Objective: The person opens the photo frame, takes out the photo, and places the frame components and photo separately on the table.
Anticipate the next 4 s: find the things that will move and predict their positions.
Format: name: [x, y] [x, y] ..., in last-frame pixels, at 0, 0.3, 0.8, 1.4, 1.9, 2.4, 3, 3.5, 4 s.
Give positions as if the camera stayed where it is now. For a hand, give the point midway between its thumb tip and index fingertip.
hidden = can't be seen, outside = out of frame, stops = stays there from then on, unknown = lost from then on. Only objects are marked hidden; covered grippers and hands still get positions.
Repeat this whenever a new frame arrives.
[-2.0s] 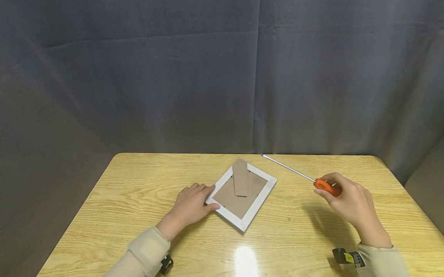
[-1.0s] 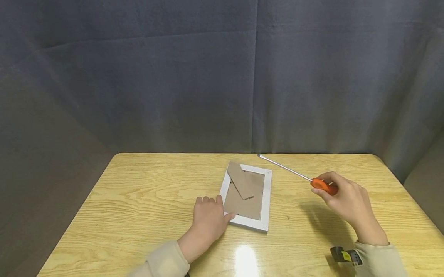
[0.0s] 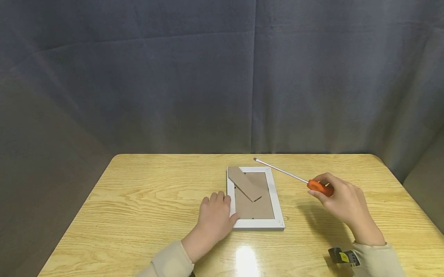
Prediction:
orange-handled screwdriver: [304, 181] [301, 183] [293, 190] [285, 197] [281, 199] [278, 198] [272, 187] [246, 184] hidden
right hand: [306, 185] [303, 187] [296, 193] [289, 199] [288, 201] [285, 198] [286, 187] [260, 176] unknown

